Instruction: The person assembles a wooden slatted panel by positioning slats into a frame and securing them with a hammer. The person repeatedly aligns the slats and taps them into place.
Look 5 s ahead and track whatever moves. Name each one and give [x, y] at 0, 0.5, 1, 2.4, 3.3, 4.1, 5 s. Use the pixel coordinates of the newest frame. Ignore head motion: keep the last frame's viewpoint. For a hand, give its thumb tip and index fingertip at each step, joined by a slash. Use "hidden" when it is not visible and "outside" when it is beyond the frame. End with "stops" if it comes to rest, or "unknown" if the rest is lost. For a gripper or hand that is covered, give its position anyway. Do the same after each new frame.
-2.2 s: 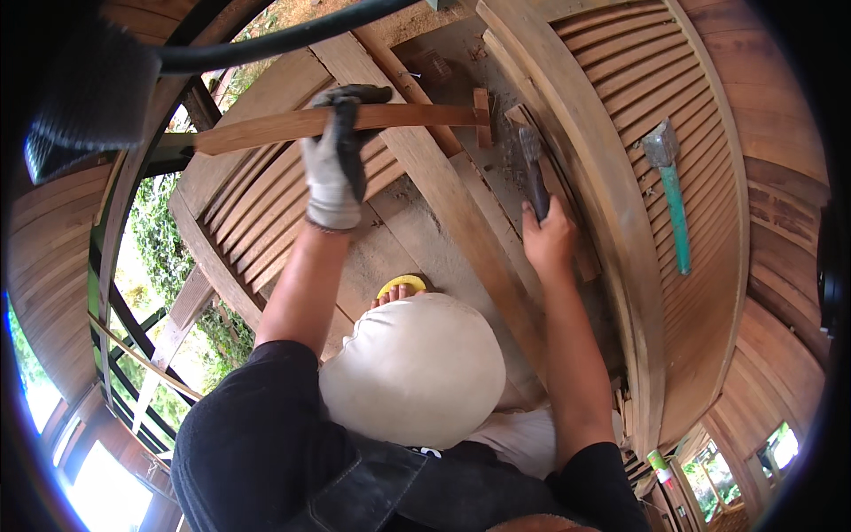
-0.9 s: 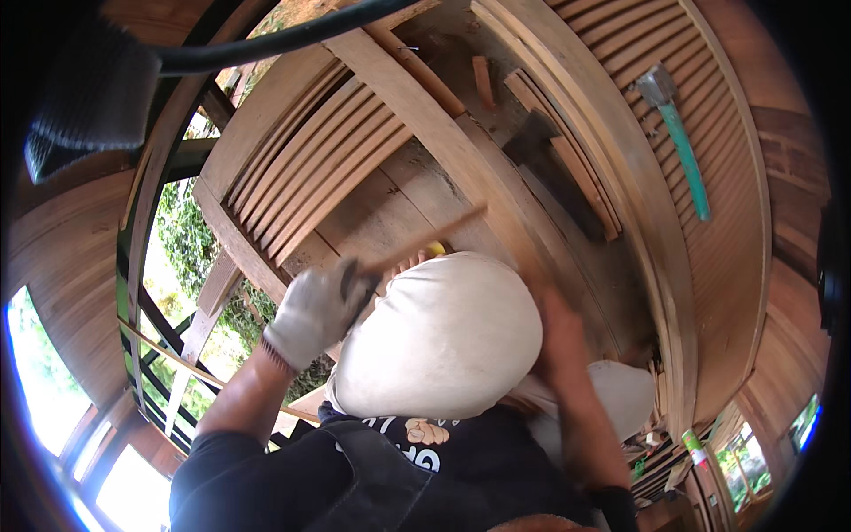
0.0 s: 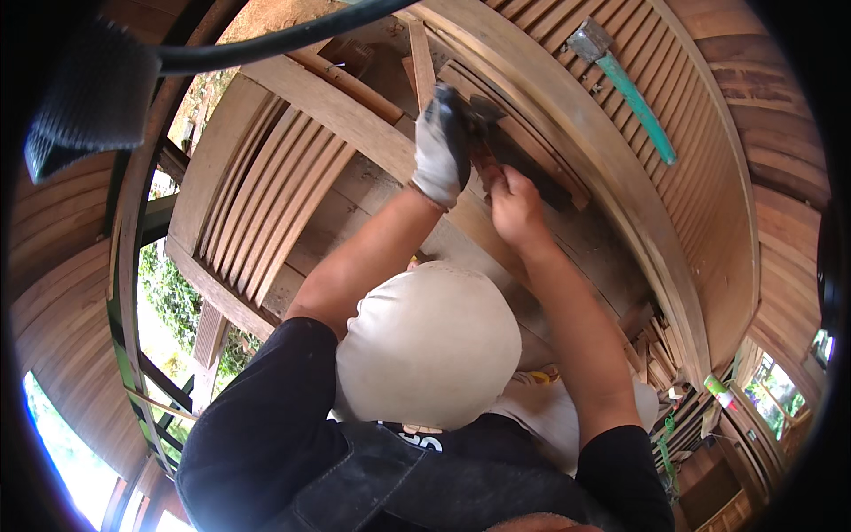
hatchet with dark handle: [516, 146] [516, 146] [516, 146] [494, 136] [497, 122] [500, 120] [562, 229]
reddish wooden slat with pointed end: [425, 80] [435, 117] [475, 134] [452, 114] [453, 117] [458, 119] [465, 131]
short splintered slat offcut: [488, 169] [520, 150] [519, 129] hidden hidden hidden hidden
left hand: [454, 97]/[475, 102] [447, 105]/[439, 94] [477, 160]/[466, 153] [444, 130]/[437, 141] [448, 129]/[440, 144] [454, 133]/[451, 146] [443, 139]/[466, 113]
right hand: [489, 167]/[489, 180] [513, 168]/[508, 175] [498, 153]/[504, 139] [495, 167]/[507, 165] [492, 153]/[504, 147] [497, 154]/[505, 148] [583, 269]/[587, 248]

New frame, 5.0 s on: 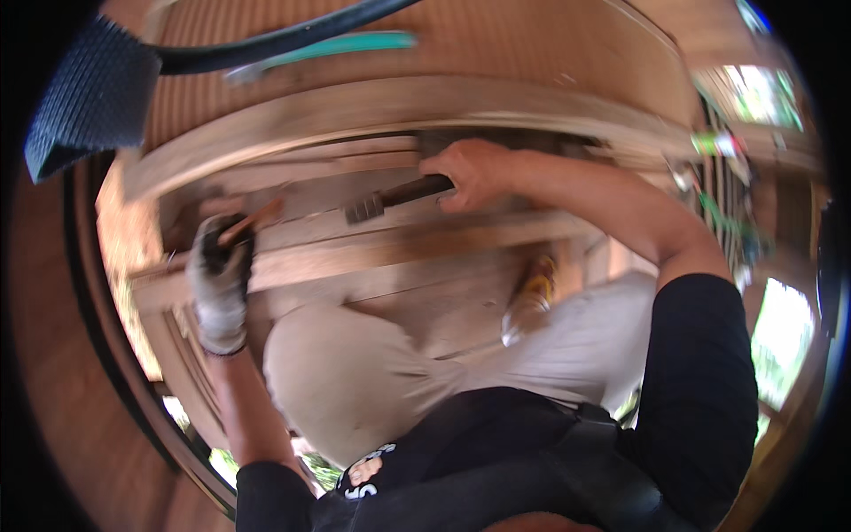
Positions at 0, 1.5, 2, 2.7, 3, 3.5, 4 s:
hatchet with dark handle: [406, 194] [616, 232] [591, 213] [573, 212] [574, 213] [585, 207] [545, 181]
reddish wooden slat with pointed end: [250, 223] [553, 202] [531, 200] [505, 210] [508, 213] [512, 217] [502, 216]
left hand: [243, 244]/[236, 214] [554, 209]/[544, 200] [533, 205]/[521, 194] [502, 217]/[495, 201] [539, 230]/[515, 214] [503, 218]/[491, 206] [488, 215]/[484, 202]
right hand: [455, 206]/[446, 184] [611, 251]/[619, 238] [594, 240]/[599, 226] [569, 238]/[574, 232] [568, 239]/[572, 231] [580, 230]/[586, 221] [569, 204]/[562, 184]

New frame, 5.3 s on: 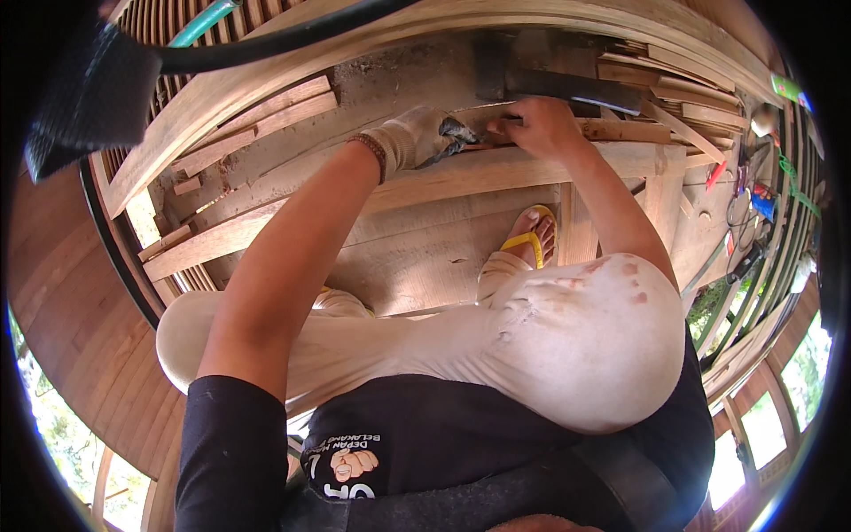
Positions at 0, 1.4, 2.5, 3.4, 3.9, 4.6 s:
hatchet with dark handle: [539, 84] [539, 84] [467, 142] [438, 132] [434, 151] [461, 145]
left hand: [448, 142]/[450, 134] [471, 142]/[470, 130] [409, 181]/[421, 153] [281, 183]/[279, 185] stops
right hand: [490, 126]/[508, 121] [490, 126]/[510, 125] [492, 158]/[499, 135] [481, 138]/[437, 110] [463, 154]/[434, 127] [479, 147]/[460, 120]

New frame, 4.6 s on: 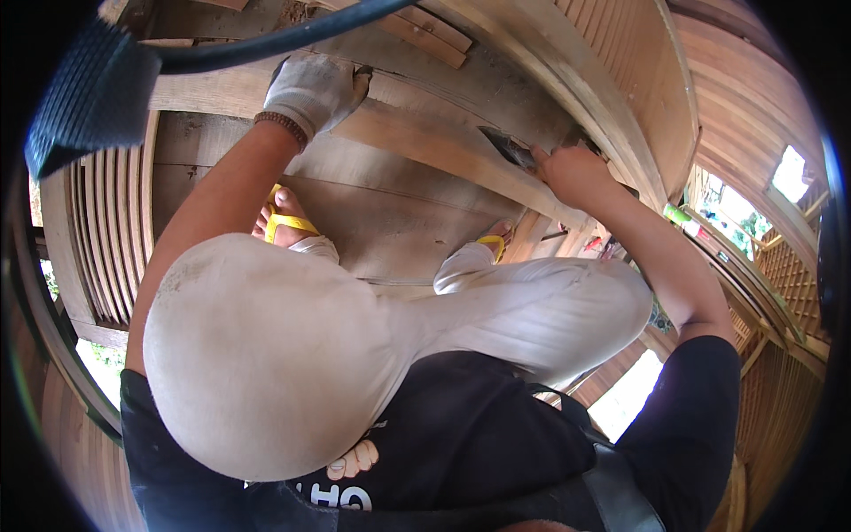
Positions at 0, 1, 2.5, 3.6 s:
hatchet with dark handle: [527, 157] [531, 167] [561, 137] [561, 137]
partly slatted wooden panel frame: [419, 138] [419, 138] [454, 142] [422, 231]
left hand: [366, 73]/[336, 79] [356, 77]/[326, 79] [467, 163]/[466, 145] [451, 155]/[477, 123]
right hand: [552, 169]/[539, 143] [557, 179]/[550, 168] [495, 289]/[511, 294] [413, 318]/[414, 350]

